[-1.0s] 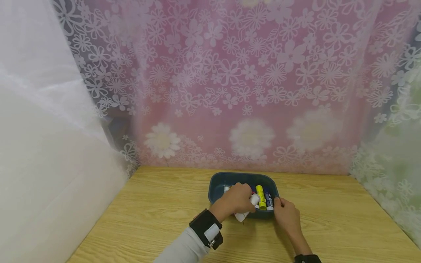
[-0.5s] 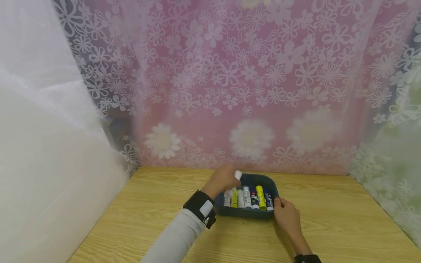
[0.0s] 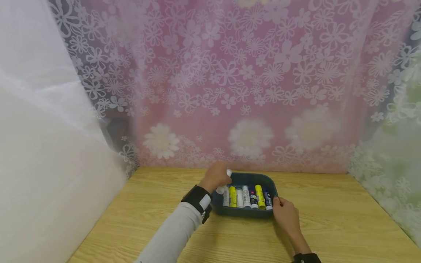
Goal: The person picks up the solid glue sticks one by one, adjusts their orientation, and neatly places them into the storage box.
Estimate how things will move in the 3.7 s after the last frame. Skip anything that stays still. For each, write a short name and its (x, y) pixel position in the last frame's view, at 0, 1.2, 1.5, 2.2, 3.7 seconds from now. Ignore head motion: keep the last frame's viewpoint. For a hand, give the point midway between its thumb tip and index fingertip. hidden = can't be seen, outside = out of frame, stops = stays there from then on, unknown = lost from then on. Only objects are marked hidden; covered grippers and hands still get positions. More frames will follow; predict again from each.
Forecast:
crumpled white tissue: (224, 182) (222, 197) (222, 197) (221, 199) hidden
left hand: (232, 177) (228, 190) stops

